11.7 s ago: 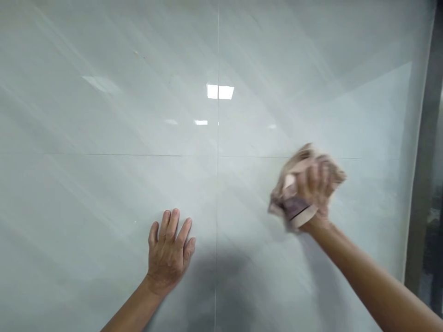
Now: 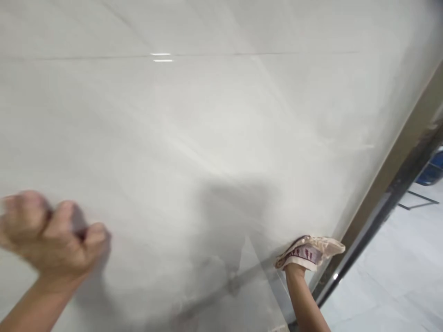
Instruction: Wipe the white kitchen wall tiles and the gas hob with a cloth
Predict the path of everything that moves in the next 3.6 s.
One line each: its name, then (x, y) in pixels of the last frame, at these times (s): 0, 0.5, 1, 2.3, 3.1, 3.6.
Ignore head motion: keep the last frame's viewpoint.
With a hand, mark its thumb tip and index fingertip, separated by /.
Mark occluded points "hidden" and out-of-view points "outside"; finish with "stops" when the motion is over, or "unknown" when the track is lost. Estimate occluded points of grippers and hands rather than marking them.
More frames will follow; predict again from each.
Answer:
beige cloth with purple stripe: hidden (202, 239) (53, 207) (189, 58) hidden hidden

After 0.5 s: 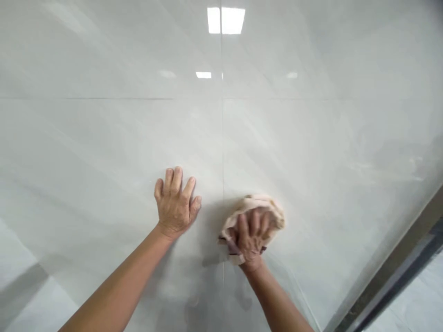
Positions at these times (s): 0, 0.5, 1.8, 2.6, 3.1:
beige cloth with purple stripe: (252, 226) (202, 174) (286, 93) outside hidden
left hand: (199, 197)/(196, 180) (199, 219)/(191, 197) (316, 94)/(328, 49) outside unknown
right hand: (232, 229)/(239, 214) (191, 188)/(185, 165) (275, 157)/(299, 128) unknown

